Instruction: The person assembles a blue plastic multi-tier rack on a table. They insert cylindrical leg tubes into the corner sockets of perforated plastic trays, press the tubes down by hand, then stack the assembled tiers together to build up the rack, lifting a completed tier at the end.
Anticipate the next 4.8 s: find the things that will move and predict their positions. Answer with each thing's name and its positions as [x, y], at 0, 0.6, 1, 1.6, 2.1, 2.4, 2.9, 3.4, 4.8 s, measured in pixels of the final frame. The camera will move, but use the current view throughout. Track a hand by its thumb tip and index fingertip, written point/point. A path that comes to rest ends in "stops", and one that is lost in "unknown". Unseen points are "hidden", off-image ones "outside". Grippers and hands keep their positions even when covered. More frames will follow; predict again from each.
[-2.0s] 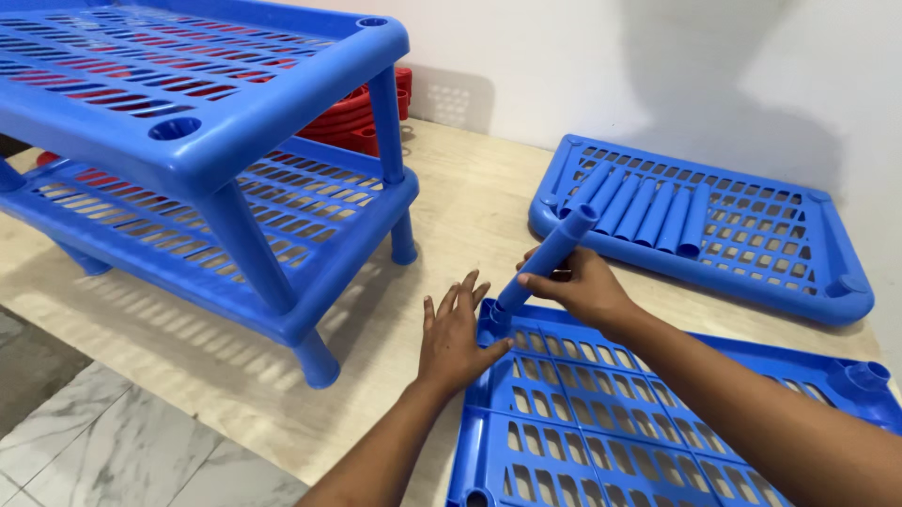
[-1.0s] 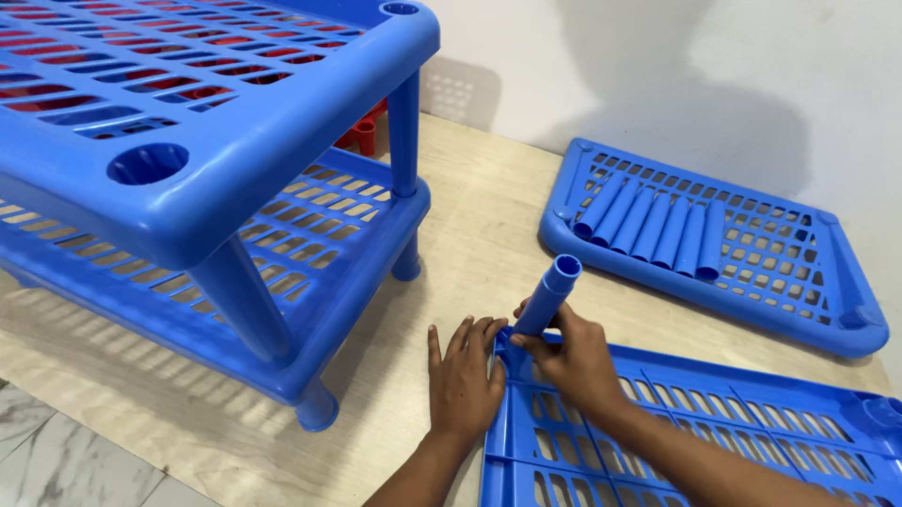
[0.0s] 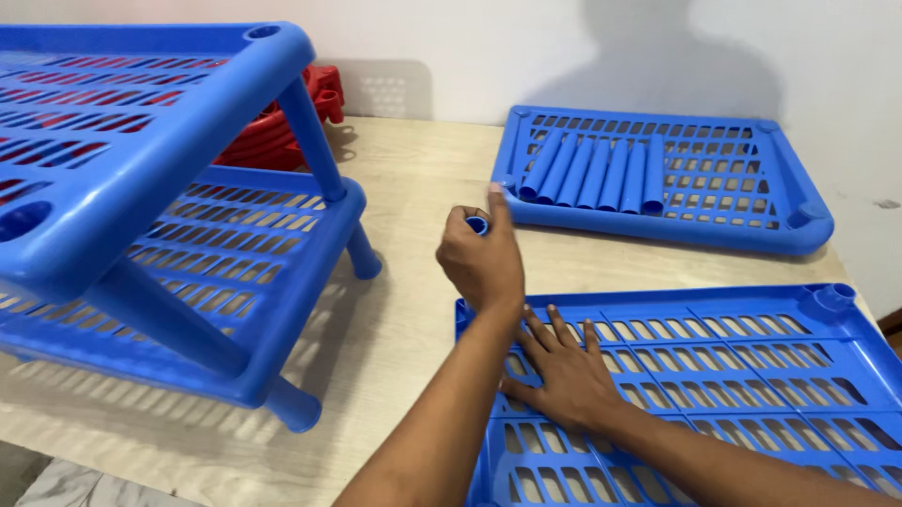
blue perforated plastic tray: [684, 408] [669, 405] [681, 408] [671, 400] [653, 404] [655, 397] [642, 397] [643, 402] [636, 388]
blue plastic leg tube: [476, 253] [475, 266] [474, 268] [467, 271] [438, 279] [434, 276] [437, 278] [437, 277] [428, 269]
left hand: [494, 187]/[488, 229] [512, 207]/[473, 228] [522, 255]/[459, 239] [504, 276]/[491, 287] [478, 255]/[440, 263] [455, 248]/[456, 280] [476, 262]/[456, 274] [447, 258]/[451, 280] [470, 250]/[448, 266]
right hand: [500, 387]/[517, 320] [493, 383]/[510, 322] [494, 387]/[512, 325] [491, 386]/[508, 323] [477, 398]/[486, 328] [466, 394]/[483, 329] [464, 392]/[483, 327] [478, 399]/[485, 329] [460, 384]/[479, 323]

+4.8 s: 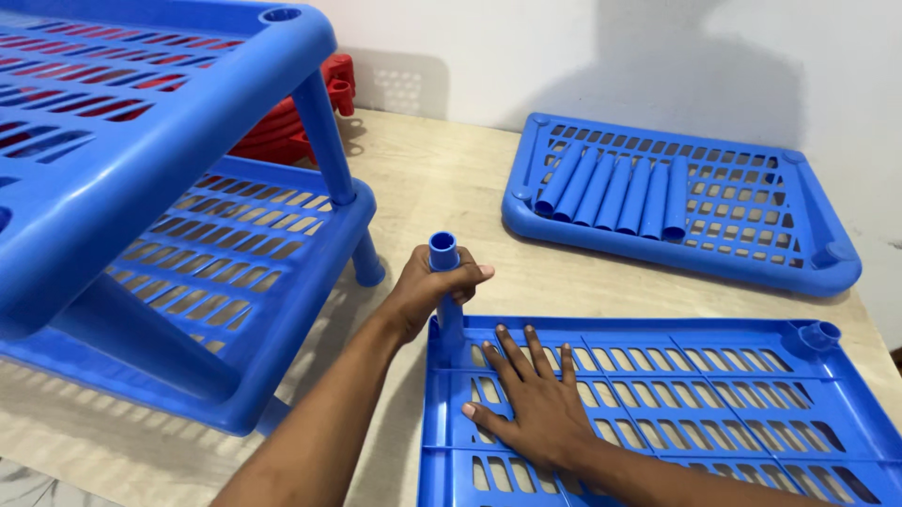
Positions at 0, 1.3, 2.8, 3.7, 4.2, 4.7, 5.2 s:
blue perforated plastic tray: [655, 430] [605, 389] [613, 383] [644, 402] [635, 394] [630, 384] [631, 382]
blue plastic leg tube: [447, 293] [450, 213] [471, 206] stops
blue plastic leg tube: [676, 199] [676, 199] [680, 247] [370, 353] [387, 347] [400, 351] [401, 352]
left hand: [489, 271]/[464, 287] [483, 217]/[470, 232] [551, 406]/[515, 332] [406, 289]/[404, 329] [417, 308]/[416, 335] [438, 324]/[434, 345] [439, 322]/[421, 331]
right hand: [467, 411]/[488, 344] [446, 315]/[482, 275] [623, 274]/[621, 256] [464, 422]/[467, 355] [463, 417]/[466, 348] stops

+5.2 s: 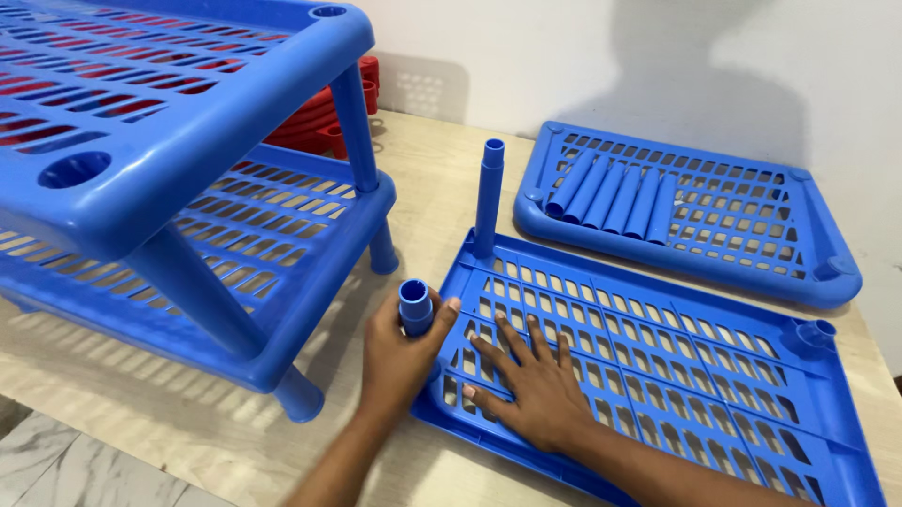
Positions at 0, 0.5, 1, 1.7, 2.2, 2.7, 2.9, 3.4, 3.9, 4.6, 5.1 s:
left hand: [453, 305]/[436, 313] [419, 251]/[431, 281] [450, 279]/[436, 297] [464, 309]/[444, 334] [464, 303]/[415, 305] [459, 335]/[439, 343] [459, 318]/[442, 331] [433, 276]/[436, 306] [458, 301]/[444, 304] [465, 320]/[444, 330] [461, 314]/[418, 288]
right hand: [468, 397]/[474, 334] [469, 399]/[476, 339] [469, 399]/[476, 340] [469, 400]/[474, 340] [474, 398]/[479, 339] [470, 399]/[475, 343] [468, 396]/[476, 340] [470, 397]/[476, 339] [469, 393]/[473, 336] [470, 387]/[477, 332] [473, 378]/[483, 334]

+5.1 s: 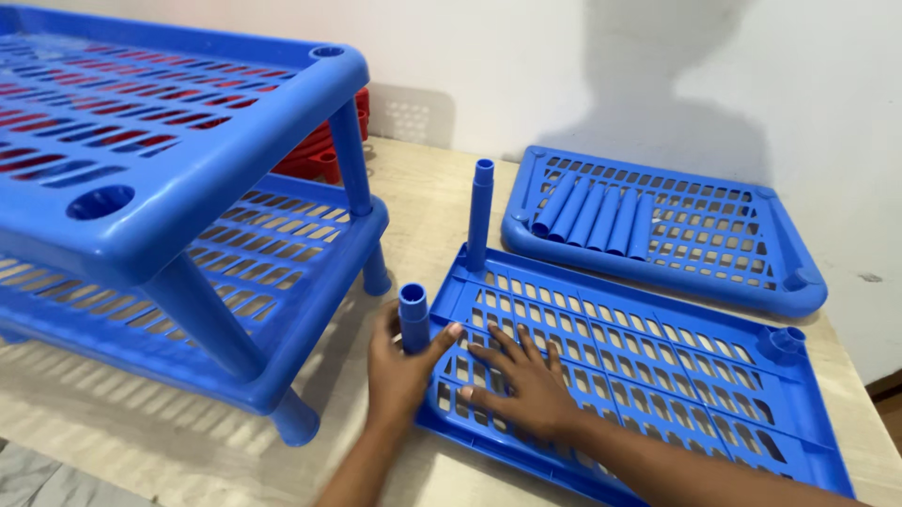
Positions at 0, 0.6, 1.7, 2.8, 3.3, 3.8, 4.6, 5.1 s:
blue perforated plastic tray: [613, 380] [594, 384] [563, 386] [535, 377] [540, 363] stops
blue plastic leg tube: [417, 341] [388, 307] stops
blue plastic leg tube: [640, 227] [640, 227] [652, 219] [744, 434] outside outside outside outside
left hand: [457, 329]/[414, 305] [551, 422]/[468, 375] [498, 408]/[438, 348] outside/[651, 421] outside/[664, 478] outside/[698, 484] outside/[725, 474] [892, 455]/outside
right hand: [469, 393]/[476, 350] [615, 376]/[623, 354] [655, 227]/[659, 231] [713, 409]/[693, 384] outside/[814, 452] outside/[762, 497] outside/[753, 505] [725, 484]/[693, 419]

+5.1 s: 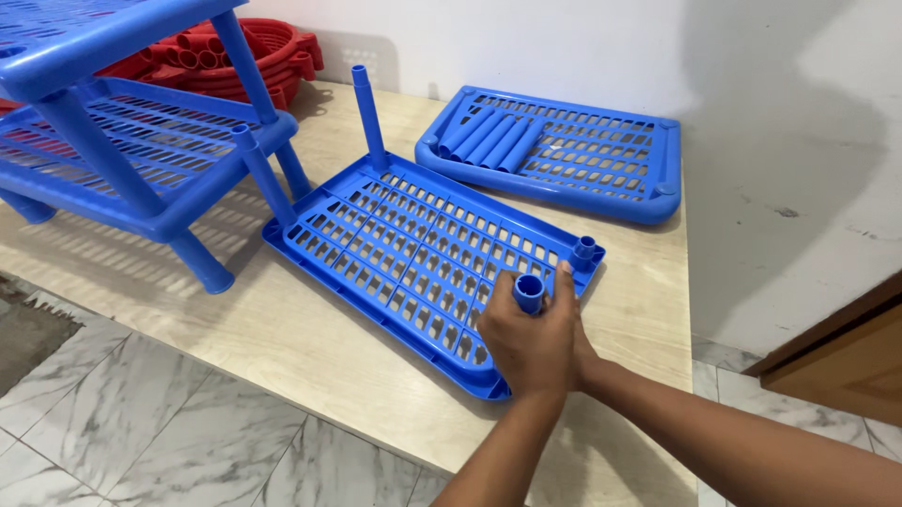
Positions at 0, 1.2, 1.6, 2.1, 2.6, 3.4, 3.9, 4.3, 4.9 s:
blue perforated plastic tray: [430, 261] [430, 261] [430, 261] [430, 261] [430, 261] [430, 261] [430, 261] [428, 280] [442, 302]
blue plastic leg tube: [526, 313] [526, 322] [523, 328] [523, 329] [522, 329] [529, 320] [522, 329] [484, 367] [484, 367]
left hand: [563, 266]/[541, 306] [539, 293]/[536, 310] [551, 340]/[535, 347] [557, 311]/[529, 322] [555, 339]/[543, 346] [542, 275]/[537, 306] [560, 324]/[538, 334] [459, 276]/[461, 263] [446, 270]/[428, 240]
right hand: [513, 328]/[516, 290] [505, 359]/[499, 299] [513, 369]/[491, 311] [512, 369]/[491, 316] [512, 361]/[494, 309] [510, 360]/[503, 308] [520, 356]/[505, 325] [486, 381]/[474, 337] [510, 186]/[525, 159]

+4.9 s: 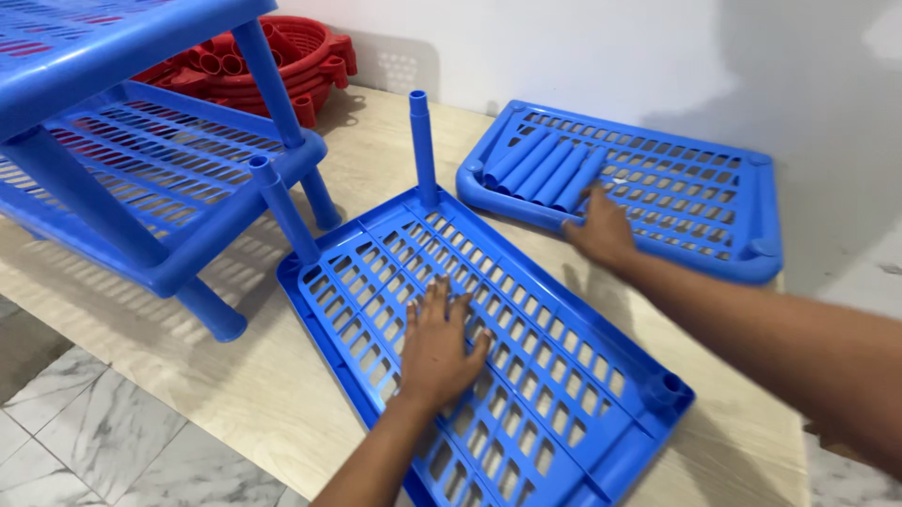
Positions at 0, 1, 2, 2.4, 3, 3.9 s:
blue perforated plastic tray: [476, 359] [475, 338] [476, 364] stops
blue plastic leg tube: [581, 180] [612, 196] [686, 331] [661, 334] [656, 334] [683, 332]
left hand: [486, 333]/[465, 291] [479, 291]/[468, 265] [665, 426]/[593, 363] [668, 423]/[600, 368] [670, 420]/[599, 364] [668, 424]/[607, 365]
right hand: [564, 222]/[584, 190] [585, 224]/[588, 212] [686, 378]/[656, 345] [669, 387]/[641, 351] [650, 387]/[648, 348] [648, 300]/[662, 328]

